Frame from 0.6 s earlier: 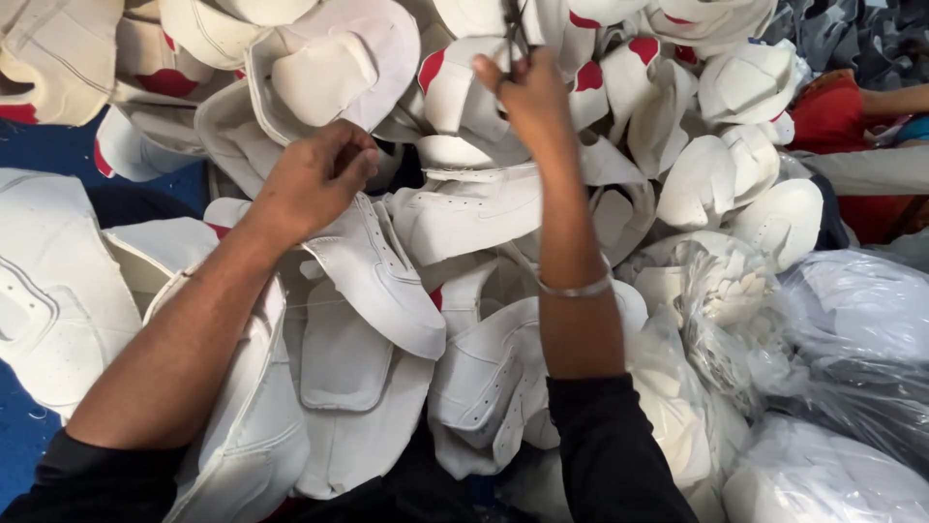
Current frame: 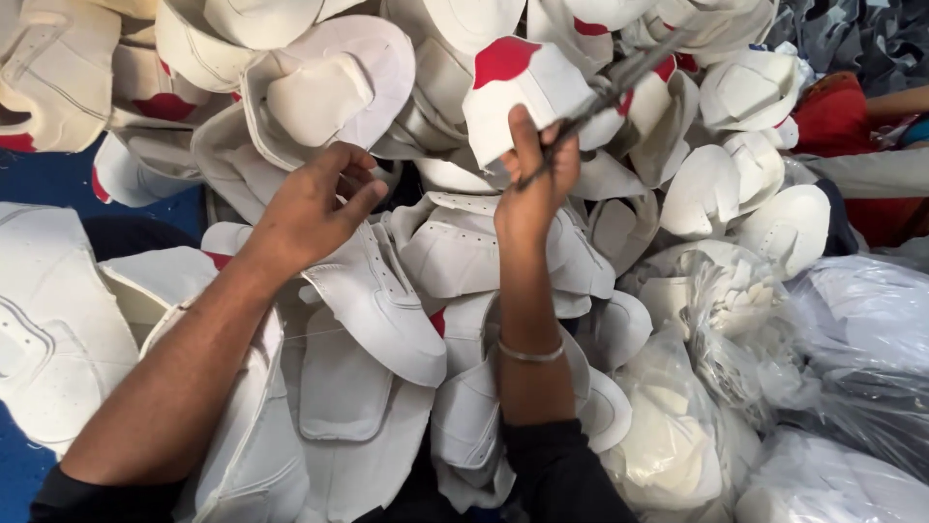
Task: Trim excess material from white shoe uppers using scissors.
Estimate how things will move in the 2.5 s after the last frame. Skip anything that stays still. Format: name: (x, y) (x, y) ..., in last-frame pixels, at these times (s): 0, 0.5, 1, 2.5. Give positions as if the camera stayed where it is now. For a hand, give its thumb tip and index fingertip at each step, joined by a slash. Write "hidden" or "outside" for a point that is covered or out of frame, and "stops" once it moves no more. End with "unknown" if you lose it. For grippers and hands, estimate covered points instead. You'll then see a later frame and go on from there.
metal scissors: (588, 110) (497, 176) (476, 135) (448, 188)
white shoe upper with red heel patch: (525, 99) (411, 162) (332, 98) (329, 89)
left hand: (380, 189)/(368, 167) (408, 283)/(420, 201) (300, 140)/(326, 142) (290, 133)/(306, 138)
right hand: (523, 112)/(548, 138) (404, 209)/(439, 226) (459, 194)/(422, 215) (473, 204)/(413, 250)

